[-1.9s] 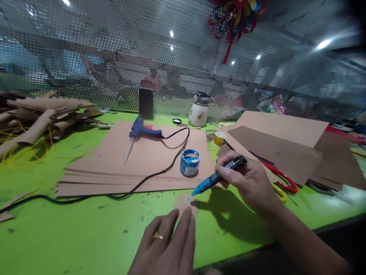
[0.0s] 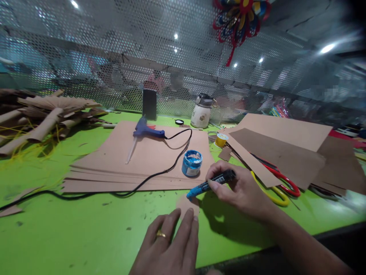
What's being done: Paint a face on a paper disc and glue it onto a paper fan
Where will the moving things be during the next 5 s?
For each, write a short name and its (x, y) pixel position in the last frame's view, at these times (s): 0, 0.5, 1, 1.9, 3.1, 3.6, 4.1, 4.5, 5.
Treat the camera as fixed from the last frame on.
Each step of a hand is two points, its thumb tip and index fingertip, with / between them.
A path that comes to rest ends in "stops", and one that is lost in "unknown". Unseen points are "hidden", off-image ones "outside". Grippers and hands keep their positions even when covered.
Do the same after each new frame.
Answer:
black marker with blue paint-covered tip: (211, 183) (212, 184) (211, 184) (212, 185) (212, 183) (214, 184) (227, 148) (199, 149) (210, 144)
right hand: (211, 184)/(210, 184) (212, 184)/(212, 186) (211, 186)/(211, 186) (213, 186)/(212, 187) (213, 183)/(213, 185) (214, 183)/(214, 184) (231, 142)/(230, 144) (191, 146)/(197, 151) (211, 134)/(214, 145)

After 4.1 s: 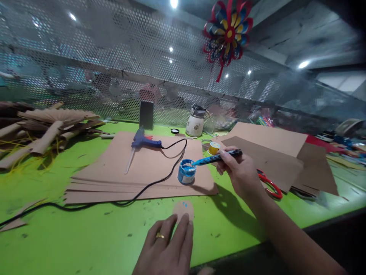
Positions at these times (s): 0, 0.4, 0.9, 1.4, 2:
black marker with blue paint-covered tip: (217, 158) (193, 159) (203, 155) (206, 155) (208, 154)
small open jar of blue paint: (187, 172) (187, 172) (188, 174) (189, 180) (189, 183)
right hand: (220, 153)/(220, 154) (186, 156)/(191, 160) (203, 146)/(206, 155) (208, 143)/(211, 156) (214, 137)/(215, 151)

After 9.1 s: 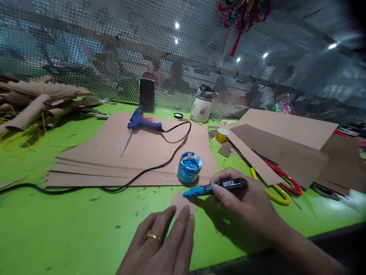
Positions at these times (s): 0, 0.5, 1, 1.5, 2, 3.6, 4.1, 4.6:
right hand: (212, 188)/(213, 190) (214, 188)/(215, 190) (216, 192)/(216, 191) (217, 192)/(215, 192) (220, 191)/(218, 192) (216, 189)/(216, 190) (218, 188)/(217, 188) (220, 187)/(220, 189)

